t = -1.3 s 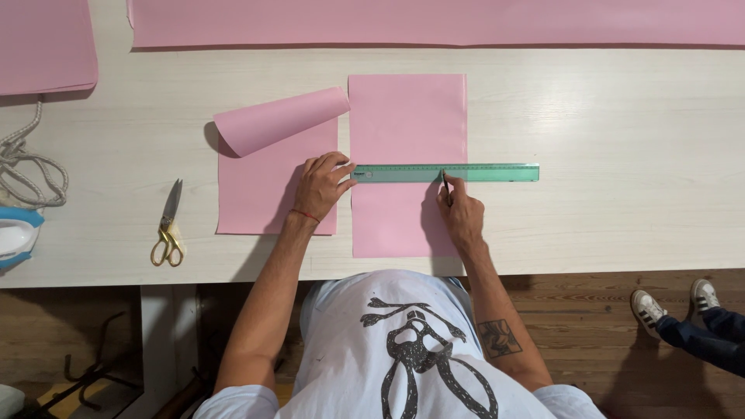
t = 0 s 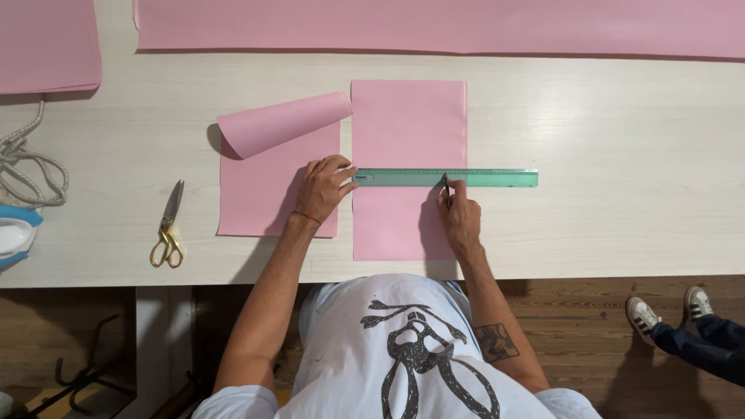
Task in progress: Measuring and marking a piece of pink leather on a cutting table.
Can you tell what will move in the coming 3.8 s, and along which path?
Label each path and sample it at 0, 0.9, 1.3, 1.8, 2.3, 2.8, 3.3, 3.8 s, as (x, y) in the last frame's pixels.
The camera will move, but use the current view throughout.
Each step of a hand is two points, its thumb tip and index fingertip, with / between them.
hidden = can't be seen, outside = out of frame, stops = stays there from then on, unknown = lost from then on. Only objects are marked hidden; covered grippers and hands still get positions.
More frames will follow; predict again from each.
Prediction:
thin dark marking pen: (448, 192) (443, 187) (440, 190) (441, 190) (442, 190) (442, 189) (443, 189) (468, 188)
right hand: (442, 193)/(450, 184) (439, 195)/(445, 184) (437, 195)/(443, 187) (438, 195)/(444, 186) (438, 194)/(444, 187) (438, 194)/(443, 186) (445, 193)/(448, 185) (452, 191)/(464, 175)

